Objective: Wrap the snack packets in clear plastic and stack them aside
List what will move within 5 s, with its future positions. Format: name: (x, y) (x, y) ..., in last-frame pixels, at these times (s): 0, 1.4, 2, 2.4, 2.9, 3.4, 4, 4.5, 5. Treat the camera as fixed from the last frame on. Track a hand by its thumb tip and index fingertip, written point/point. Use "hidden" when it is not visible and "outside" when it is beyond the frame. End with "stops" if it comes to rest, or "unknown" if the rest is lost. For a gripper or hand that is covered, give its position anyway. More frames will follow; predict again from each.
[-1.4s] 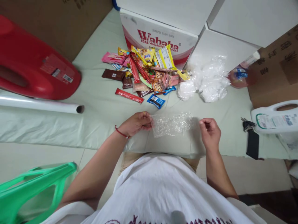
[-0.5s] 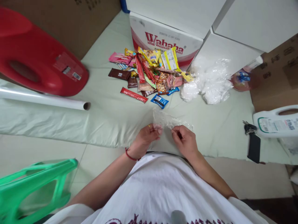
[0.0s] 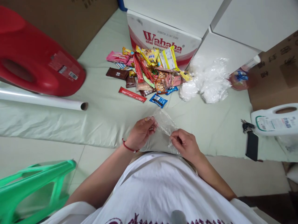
clear plastic wrap sheet: (165, 128) (165, 126) (166, 123) (167, 123) (167, 127) (165, 125) (170, 123) (178, 127) (177, 127)
left hand: (157, 118)/(155, 125) (168, 131)/(164, 130) (172, 131)/(169, 134) (172, 134)/(171, 133) (171, 132)/(168, 134) (168, 125)/(164, 128) (176, 136)/(168, 134) (168, 131)/(170, 132) (173, 150)/(175, 154)
right hand: (172, 137)/(171, 139) (170, 136)/(172, 138) (171, 136)/(169, 138) (172, 136)/(172, 133) (176, 127)/(176, 131) (168, 141)/(172, 134) (178, 129)/(179, 131) (184, 126)/(186, 130) (187, 130)/(188, 134)

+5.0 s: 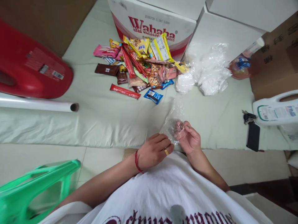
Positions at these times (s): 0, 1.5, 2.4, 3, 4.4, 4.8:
clear plastic wrap sheet: (173, 123) (180, 131) (178, 133) (176, 130) (172, 112) (170, 114)
left hand: (170, 147)/(173, 151) (186, 125)/(182, 122) (183, 121)/(181, 123) (176, 115)/(172, 118) (160, 123)/(163, 125) (152, 128)/(157, 129)
right hand: (184, 126)/(185, 129) (184, 123)/(184, 122) (185, 119)/(185, 119) (192, 116)/(192, 117) (186, 102)/(189, 104) (194, 101)/(197, 100)

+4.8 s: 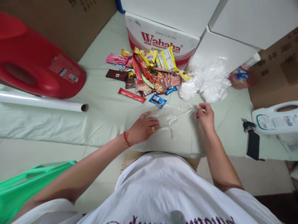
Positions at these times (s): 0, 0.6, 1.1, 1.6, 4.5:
clear plastic wrap sheet: (173, 118) (170, 119) (169, 126) (169, 130) (179, 121)
left hand: (155, 131)/(161, 132) (142, 130)/(154, 130) (138, 139)/(148, 138) (147, 140)/(142, 143) (176, 120)/(176, 119)
right hand: (196, 107)/(199, 106) (195, 126)/(192, 125) (197, 144)/(192, 145) (163, 125)/(157, 122) (160, 113)/(155, 108)

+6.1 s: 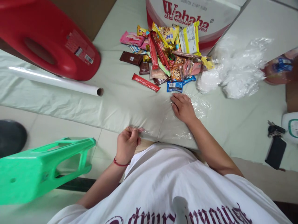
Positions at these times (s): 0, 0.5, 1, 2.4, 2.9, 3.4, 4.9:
blue snack packet with barcode: (175, 87) (175, 87) (175, 87) (166, 116) (161, 116) stops
blue snack packet: (189, 80) (189, 80) (189, 80) (189, 80) (179, 98) (168, 118) (168, 117)
left hand: (138, 129)/(139, 134) (154, 119)/(156, 118) (165, 108)/(164, 98) (154, 110)/(153, 99) (154, 110)/(153, 99) (153, 109)/(152, 99) (133, 133)/(138, 134)
right hand: (173, 104)/(169, 98) (172, 105)/(167, 98) (177, 114)/(172, 104) (166, 114)/(165, 105) unknown

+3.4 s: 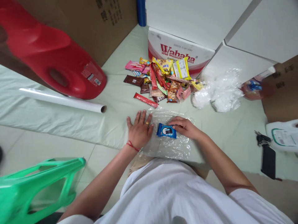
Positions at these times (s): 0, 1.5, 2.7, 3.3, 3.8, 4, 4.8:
clear plastic wrap sheet: (168, 136) (165, 134) (167, 126) (170, 127) (171, 128) (167, 129) (160, 132)
blue snack packet: (167, 131) (167, 131) (167, 131) (170, 132) (171, 133) (170, 133) (161, 130)
left hand: (152, 124)/(152, 114) (133, 149)/(138, 149) (140, 100)/(139, 95) (166, 130)/(170, 128) (166, 131)/(171, 128) (166, 130)/(169, 130) (152, 116)/(151, 115)
right hand: (173, 127)/(167, 125) (181, 155)/(178, 150) (194, 129)/(193, 124) (173, 115)/(172, 116) (171, 115)/(172, 116) (170, 121)/(168, 123) (162, 140)/(153, 136)

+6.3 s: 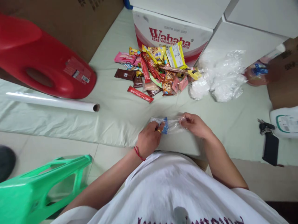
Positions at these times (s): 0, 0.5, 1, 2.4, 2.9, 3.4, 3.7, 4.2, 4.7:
clear plastic wrap sheet: (167, 125) (151, 122) (162, 121) (233, 106) (246, 91) (262, 74) stops
blue snack packet: (163, 126) (163, 123) (162, 121) (233, 106) (246, 91) (262, 74) stops
crumpled clear plastic wrap: (199, 90) (199, 90) (199, 90) (199, 90) (199, 90) (199, 90) (199, 88) (199, 106) (174, 118)
left hand: (162, 129)/(163, 127) (148, 134)/(155, 134) (161, 137)/(161, 119) (166, 127)/(164, 130) (142, 131)/(140, 131) (142, 129)/(142, 130) (143, 130)/(142, 130) (158, 128)/(161, 131) (175, 124)/(170, 129)
right hand: (178, 122)/(181, 124) (152, 121)/(150, 122) (156, 148)/(152, 146) (239, 102)/(239, 105) unknown

